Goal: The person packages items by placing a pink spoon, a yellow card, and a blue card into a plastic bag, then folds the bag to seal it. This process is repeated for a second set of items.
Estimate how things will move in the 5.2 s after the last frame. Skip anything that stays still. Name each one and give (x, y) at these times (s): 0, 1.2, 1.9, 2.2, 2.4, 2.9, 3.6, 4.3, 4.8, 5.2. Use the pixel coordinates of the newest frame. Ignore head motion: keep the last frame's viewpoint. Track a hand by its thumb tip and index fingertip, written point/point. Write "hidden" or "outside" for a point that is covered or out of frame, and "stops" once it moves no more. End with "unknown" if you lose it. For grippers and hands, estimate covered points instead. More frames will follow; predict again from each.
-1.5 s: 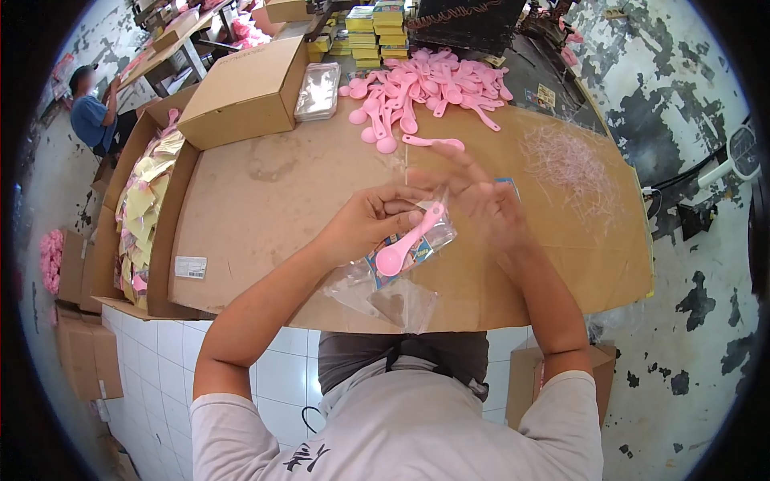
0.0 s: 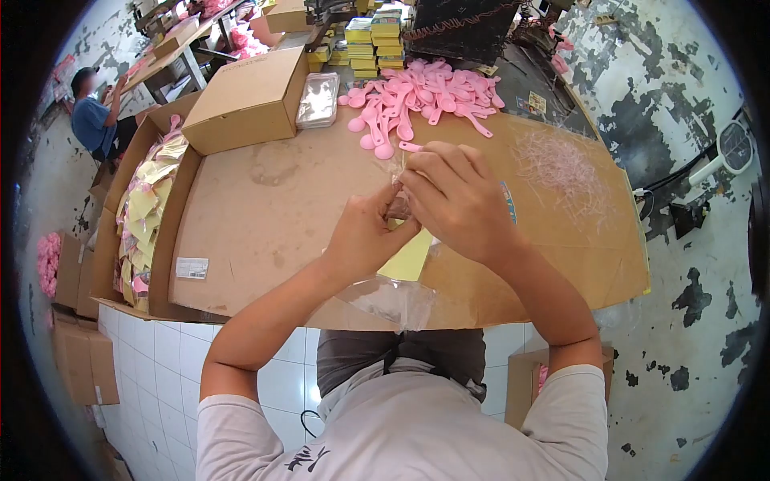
clear bag packed with spoon and card: (407, 247) (403, 230) (423, 222) (422, 223) (422, 225) (420, 228) (347, 193) hidden hidden hidden
clear plastic bag: hidden hidden hidden hidden hidden hidden (402, 236) (410, 234) (399, 228) (386, 199)
blue picture card with yellow back: (509, 202) (509, 202) (509, 202) (509, 202) (509, 202) (509, 202) (478, 199) (482, 189) (435, 241) (431, 241)
left hand: (417, 218)/(416, 191) (407, 191)/(410, 186) (402, 195)/(405, 190) (396, 199)/(403, 189) (394, 203)/(404, 193) (402, 202)/(405, 189) (321, 183)/(327, 177) (404, 225)/(398, 214) (399, 210)/(400, 199) (381, 179)/(387, 172)
right hand: (417, 199)/(414, 178) (435, 204)/(428, 189) (442, 190)/(434, 185) (442, 194)/(435, 190) (446, 197)/(437, 193) (441, 203)/(435, 193) (464, 192)/(461, 175) (497, 187)/(499, 181) (449, 230)/(443, 225) (445, 228)/(440, 222)

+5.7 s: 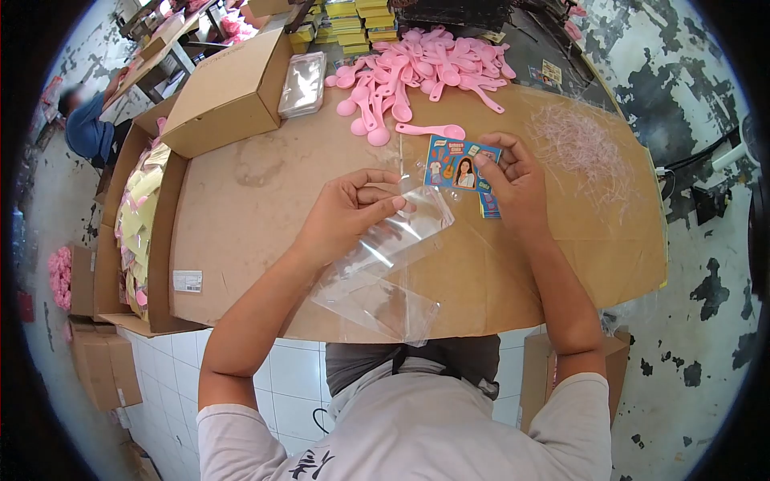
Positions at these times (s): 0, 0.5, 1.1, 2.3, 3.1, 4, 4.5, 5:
clear plastic bag: (385, 228) (390, 229) (391, 236) (385, 226) (397, 228) (394, 227) (385, 240) (389, 252)
blue picture card with yellow back: (462, 165) (456, 172) (452, 186) (382, 227) (393, 230) (389, 237) (375, 254) (379, 265)
pink plastic spoon: (431, 130) (431, 130) (431, 130) (425, 141) (416, 192) (408, 205) (389, 250) (374, 286)
left hand: (402, 199)/(400, 183) (405, 203)/(409, 196) (406, 207)/(408, 203) (400, 204)/(402, 181) (408, 203)/(415, 192) (402, 219)/(410, 167) (387, 197)/(398, 169) (397, 212)/(398, 170)
right hand: (476, 160)/(477, 139) (472, 167)/(472, 147) (468, 179)/(460, 165) (433, 144)/(424, 124) (429, 172)/(433, 141) (435, 180)/(438, 167) (410, 177)/(403, 148) (428, 150)/(428, 130)

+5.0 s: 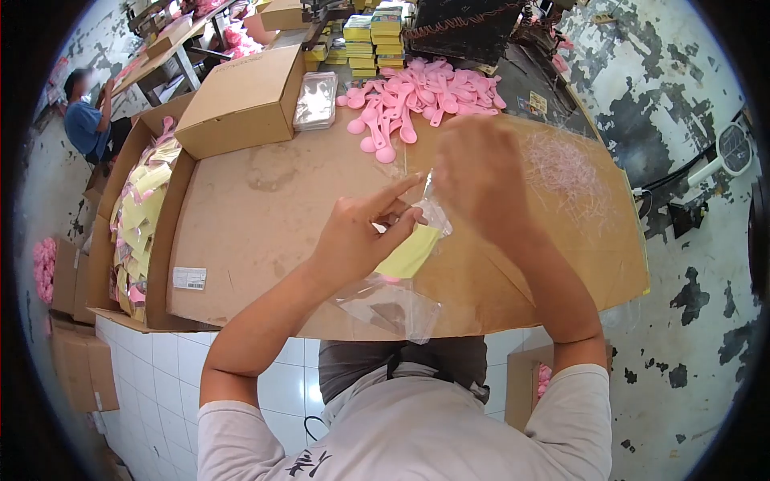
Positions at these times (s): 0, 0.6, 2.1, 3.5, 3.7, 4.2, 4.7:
clear plastic bag: (409, 245) (414, 230) (425, 230) hidden hidden hidden hidden
blue picture card with yellow back: (408, 250) (414, 234) (425, 230) hidden hidden hidden hidden
pink plastic spoon: (392, 278) (412, 264) (428, 263) hidden hidden hidden hidden
clear plastic bag: hidden hidden hidden (404, 232) (400, 235) (378, 229) (392, 224)
blue picture card with yellow back: (486, 216) (486, 216) (486, 216) (490, 199) (455, 237) (453, 230) (436, 238)
left hand: (413, 214)/(415, 179) (405, 196)/(410, 181) (407, 206)/(417, 196) (401, 215)/(394, 210) (399, 209)/(397, 206) (400, 195)/(398, 184) (386, 192)/(391, 180)
right hand: (444, 163)/(446, 147) (572, 160)/(576, 142) (446, 204)/(438, 193) (502, 203)/(500, 194) (466, 229)/(459, 220) (461, 228)/(455, 218) (450, 236)/(441, 225)

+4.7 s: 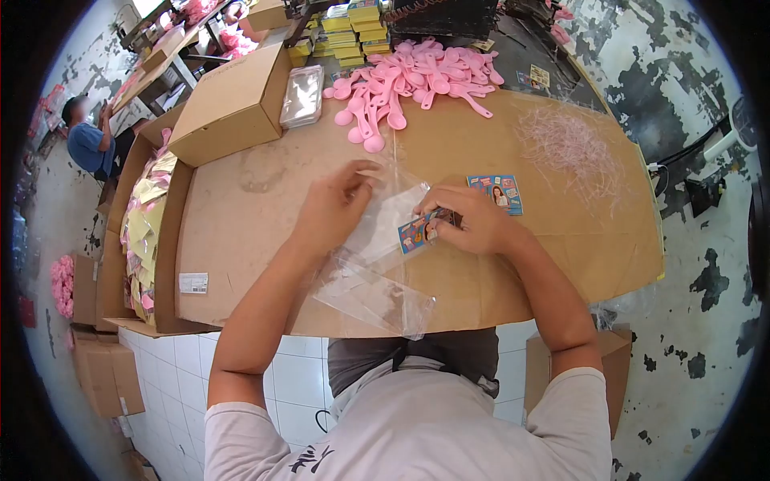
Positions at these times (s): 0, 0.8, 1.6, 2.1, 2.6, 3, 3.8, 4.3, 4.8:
clear plastic bag: (379, 216) (383, 234) (374, 200) (375, 207) (381, 210) (389, 210) (398, 231) (397, 224) (379, 239)
blue picture card with yellow back: (423, 230) (423, 198) (367, 201) (368, 207) (378, 210) (385, 212) (396, 231) (394, 228) (370, 247)
pink plastic spoon: hidden hidden hidden hidden hidden (416, 135) (428, 169) (391, 225) (372, 238)
pink plastic spoon: hidden hidden hidden (404, 164) (443, 185) stops
pink plastic spoon: hidden hidden hidden hidden (411, 147) (406, 151) (391, 162) stops
left hand: (369, 184)/(375, 171) (396, 204)/(397, 204) (366, 169)/(375, 171) (371, 173)/(377, 175) (375, 175)/(381, 181) (384, 182)/(391, 183) (400, 203)/(407, 197) (398, 200)/(409, 198) (390, 200)/(411, 209)
right hand: (441, 226)/(431, 214) (445, 188)/(433, 157) (337, 107)/(331, 86) (379, 130)/(367, 121) (408, 131)/(405, 117) (414, 138)/(412, 105) (439, 160)/(441, 122) (428, 182)/(409, 163) (424, 207)/(405, 199)

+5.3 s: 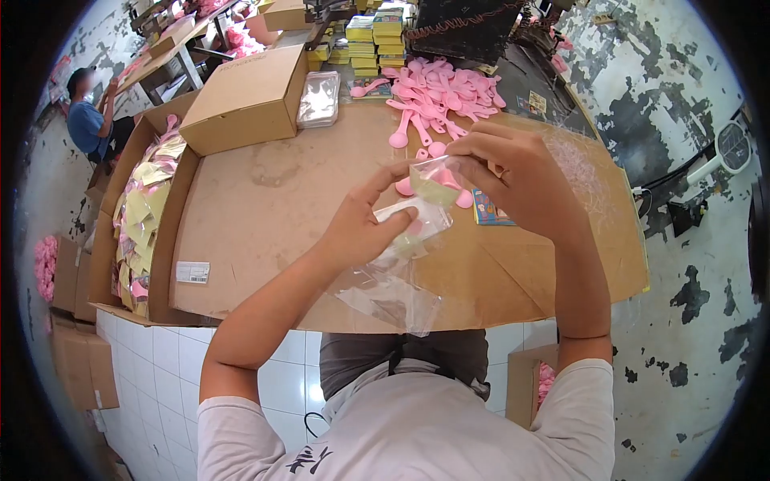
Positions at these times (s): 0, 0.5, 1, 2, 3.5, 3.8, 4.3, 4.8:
clear plastic bag: (427, 198) (415, 226) (406, 236) (411, 226) (431, 220) stops
blue picture card with yellow back: (430, 198) (415, 229) (406, 241) (411, 228) (432, 219) stops
pink plastic spoon: (438, 178) hidden hidden (420, 192) (429, 247) (429, 250) (427, 256) (423, 255)
left hand: (412, 202)/(420, 164) (414, 195)/(426, 183) (410, 198)/(411, 175) (404, 176)/(410, 178) (400, 199)/(411, 189) (399, 201)/(411, 191) (410, 199)/(412, 194) (410, 193)/(413, 187)
right hand: (460, 168)/(460, 162) (433, 174)/(434, 164) (420, 185)/(420, 174) (434, 203)/(430, 186) (453, 196)/(445, 187) (455, 199)/(446, 191) (449, 201)/(446, 195) (447, 204)/(444, 194)

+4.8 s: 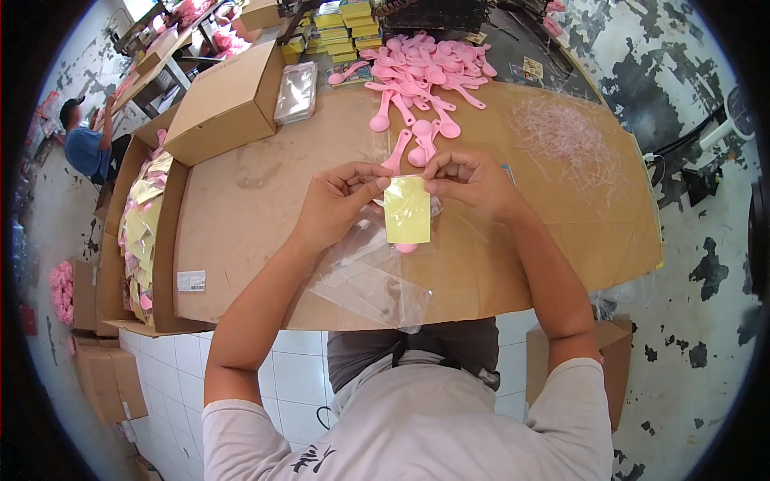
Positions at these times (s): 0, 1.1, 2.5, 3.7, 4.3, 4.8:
clear plastic bag: (373, 292) (373, 292) (372, 236) (365, 218) (387, 237) (391, 226)
blue picture card with yellow back: hidden (490, 186) (492, 165) (441, 192) (433, 207) (403, 200)
left hand: (384, 181)/(389, 173) (314, 220)/(307, 184) (386, 190)/(389, 190) (373, 178)/(379, 163) (405, 215)/(411, 181) (397, 200)/(399, 169)
right hand: (428, 188)/(425, 177) (490, 180)/(487, 161) (496, 156)/(494, 148) (444, 191)/(439, 172) (436, 204)/(424, 186) (420, 190)/(417, 174)

